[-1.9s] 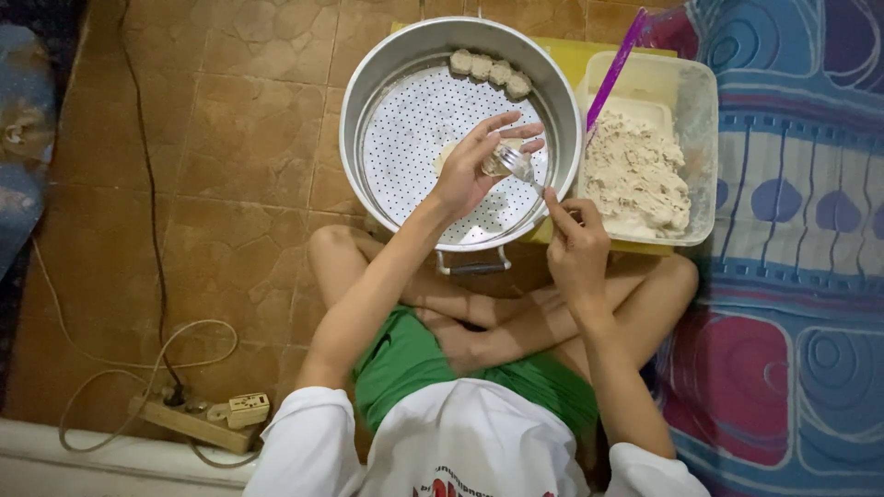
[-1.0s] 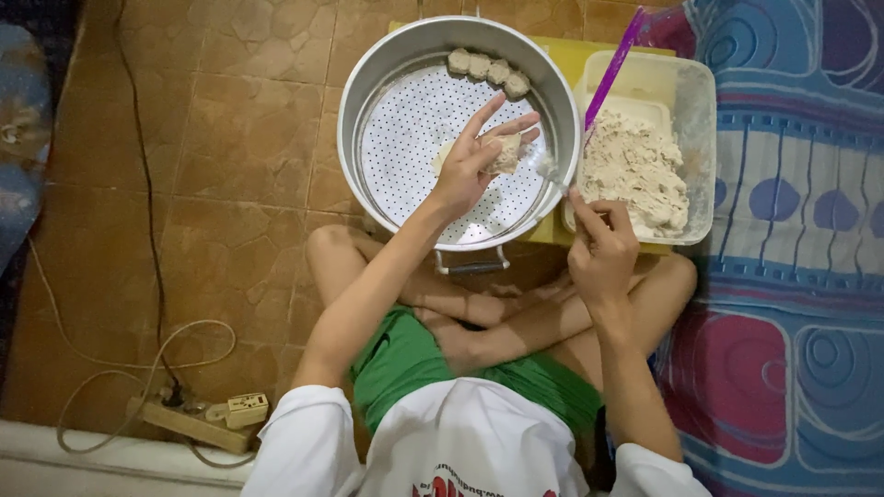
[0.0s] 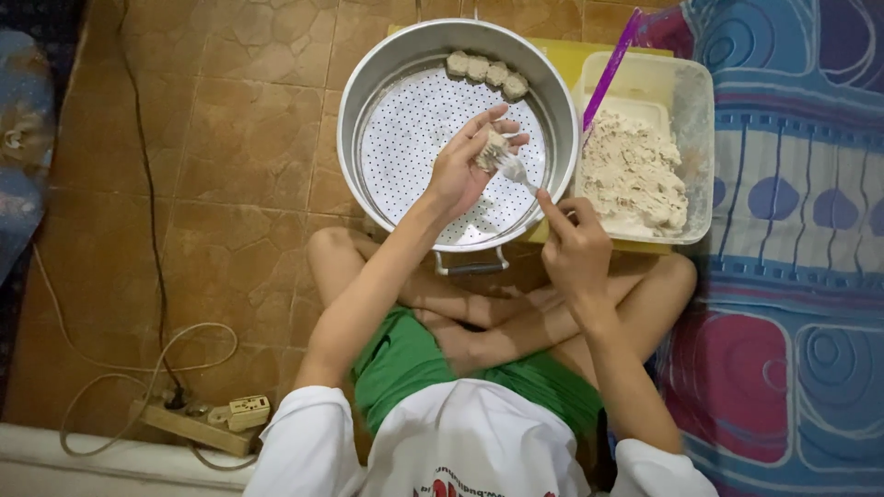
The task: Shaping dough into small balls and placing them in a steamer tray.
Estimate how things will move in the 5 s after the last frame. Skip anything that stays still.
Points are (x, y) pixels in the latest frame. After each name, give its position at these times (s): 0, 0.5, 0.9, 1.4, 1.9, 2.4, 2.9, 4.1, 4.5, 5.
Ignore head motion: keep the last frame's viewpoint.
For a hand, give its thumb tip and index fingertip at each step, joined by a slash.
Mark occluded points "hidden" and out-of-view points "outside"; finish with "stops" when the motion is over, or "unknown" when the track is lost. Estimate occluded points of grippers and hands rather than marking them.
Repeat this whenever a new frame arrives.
metal fork: (525, 181) (524, 187) (526, 187) (545, 172) (520, 182) (530, 180) (533, 179) (527, 178) (621, 185) (663, 198)
left hand: (484, 129)/(503, 106) (482, 127)/(499, 103) (474, 121)/(490, 95) (477, 126)/(484, 107) (481, 128)/(488, 98) (477, 129)/(489, 98) (484, 132)/(486, 102) (477, 128)/(492, 98) (472, 124)/(493, 108) (490, 141)/(493, 112)
right hand: (555, 218)/(536, 193) (560, 224)/(540, 197) (557, 219)/(541, 194) (577, 206)/(562, 181) (549, 218)/(534, 192) (561, 212)/(547, 191) (558, 210)/(545, 188) (555, 209)/(538, 187) (646, 221)/(629, 196) (684, 197)/(691, 191)

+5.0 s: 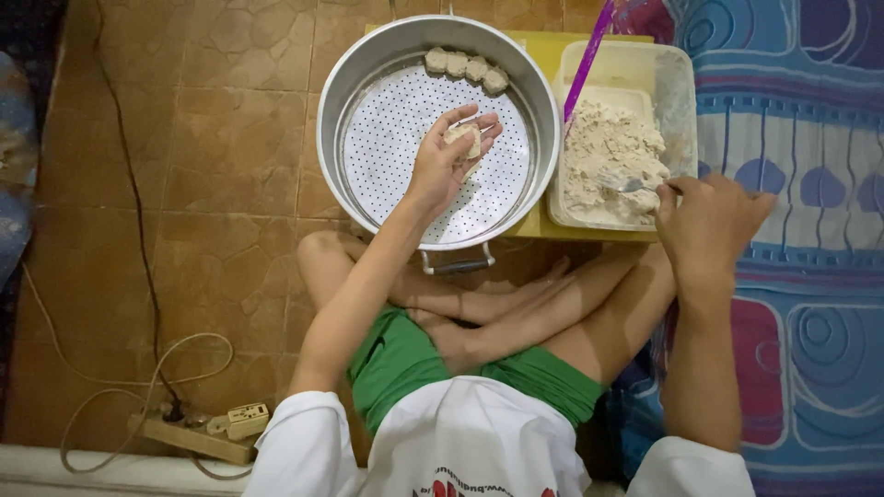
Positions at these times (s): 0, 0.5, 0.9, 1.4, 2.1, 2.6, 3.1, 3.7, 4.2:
metal fork: (646, 188) (599, 181) (614, 171) (602, 175) (555, 169) (514, 172) (526, 172) stops
small beige dough ball: (464, 139) (463, 141) (464, 139) (467, 141) (480, 155) (481, 153) (483, 149) (483, 151) (476, 153)
left hand: (471, 137)/(473, 108) (471, 143)/(473, 109) (476, 139)/(476, 107) (477, 141)/(478, 107) (464, 123)/(493, 117) (475, 137)/(490, 107) (474, 135)/(485, 101) stops
right hand: (667, 185)/(674, 180) (617, 183)/(616, 180) (638, 156)/(644, 175) (616, 176)/(620, 178) (579, 192)/(570, 178) (540, 205)/(522, 181) (557, 211)/(537, 180) (565, 208)/(540, 178) (565, 207)/(543, 181)

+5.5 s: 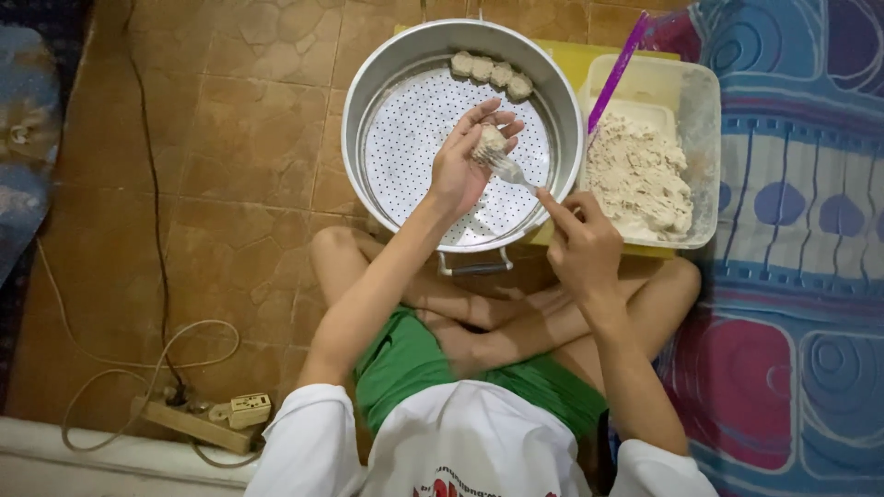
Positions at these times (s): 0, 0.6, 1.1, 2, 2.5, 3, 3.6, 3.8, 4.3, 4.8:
metal fork: (525, 184) (635, 179) (692, 224) (672, 224) (671, 226) (675, 224) (549, 183) stops
small beige dough ball: (489, 144) (488, 146) (491, 148) (493, 150) (496, 151) (500, 158) (507, 161) stops
left hand: (475, 123)/(494, 99) (484, 129)/(490, 105) (501, 147)/(504, 115) (505, 150)/(510, 116) (506, 151)/(509, 118) (495, 136)/(514, 120) (496, 128)/(529, 121) (510, 146)/(530, 120) (509, 152)/(524, 110) (504, 149)/(513, 103)
right hand: (558, 219)/(536, 193) (666, 232)/(647, 190) (707, 219)/(711, 216) (696, 219)/(694, 218) (684, 223)/(695, 218) (691, 227)/(696, 220) (578, 212)/(559, 189) (572, 217)/(556, 191) (588, 220)/(571, 194) (581, 218)/(563, 194)

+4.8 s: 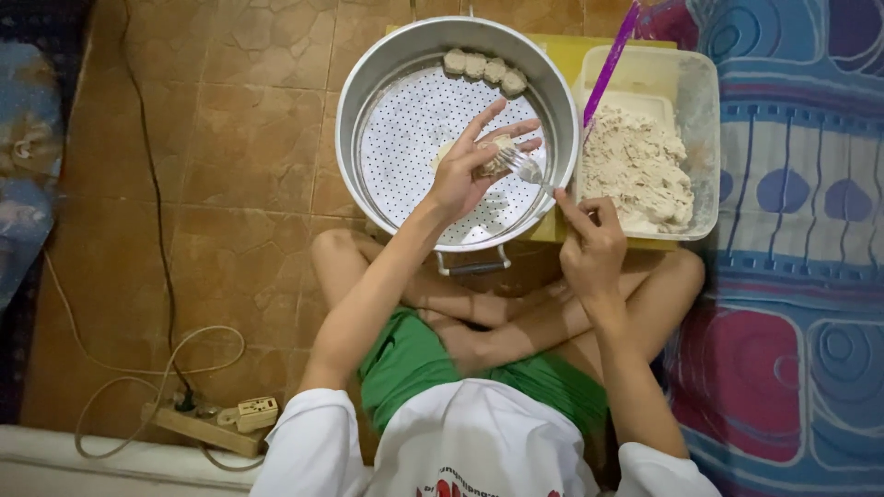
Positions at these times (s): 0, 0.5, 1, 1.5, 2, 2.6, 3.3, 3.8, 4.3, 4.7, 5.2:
metal fork: (541, 182) (553, 174) (557, 174) (536, 183) (555, 159) (523, 176) (542, 174) (528, 175) (517, 180) (514, 186) (531, 175)
small beige dough ball: (499, 155) (501, 156) (492, 147) (490, 142) (479, 137) stops
left hand: (495, 146)/(501, 100) (497, 148)/(504, 99) (484, 140)/(494, 93) (483, 140)/(491, 90) (465, 118)/(480, 106) (464, 114)/(481, 110) (465, 116)/(484, 103) (466, 118)/(488, 104) (463, 116)/(482, 100) (454, 114)/(473, 100) (455, 116)/(477, 113)
right hand: (574, 214)/(555, 191) (592, 202)/(572, 182) (593, 200)/(574, 178) (566, 218)/(552, 190) (586, 199)/(566, 168) (558, 214)/(534, 184) (573, 214)/(552, 184) (563, 213)/(541, 185) (552, 220)/(529, 189) (550, 223)/(526, 194) (576, 209)/(547, 185)

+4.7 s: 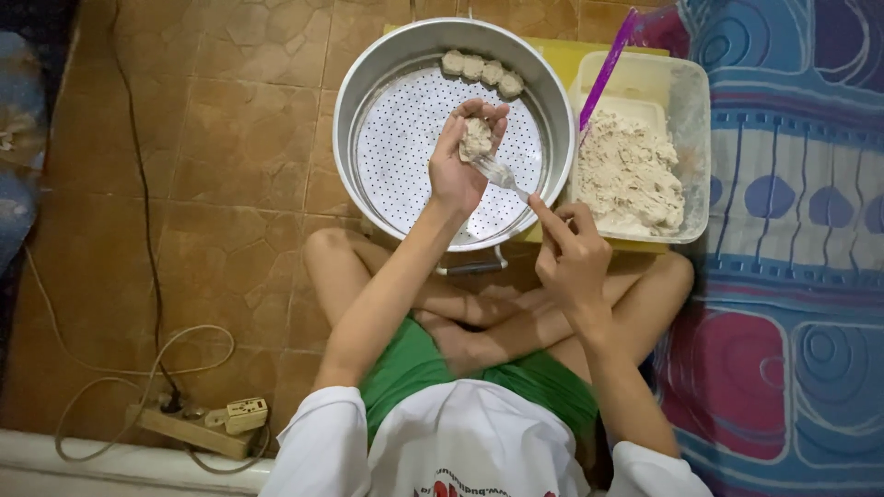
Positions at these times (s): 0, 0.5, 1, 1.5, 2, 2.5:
metal fork: (515, 188) (533, 177) (516, 182) (512, 184) (525, 180) (516, 186)
left hand: (456, 115)/(476, 102) (457, 118)/(479, 114) (458, 119)/(467, 124) (461, 120)/(476, 114) (477, 125)/(485, 110) (451, 117)/(479, 126)
right hand: (551, 224)/(527, 196) (576, 211)/(548, 186) (548, 223)/(529, 194) (547, 221)/(526, 193) (555, 219)/(539, 190) (551, 222)/(530, 197)

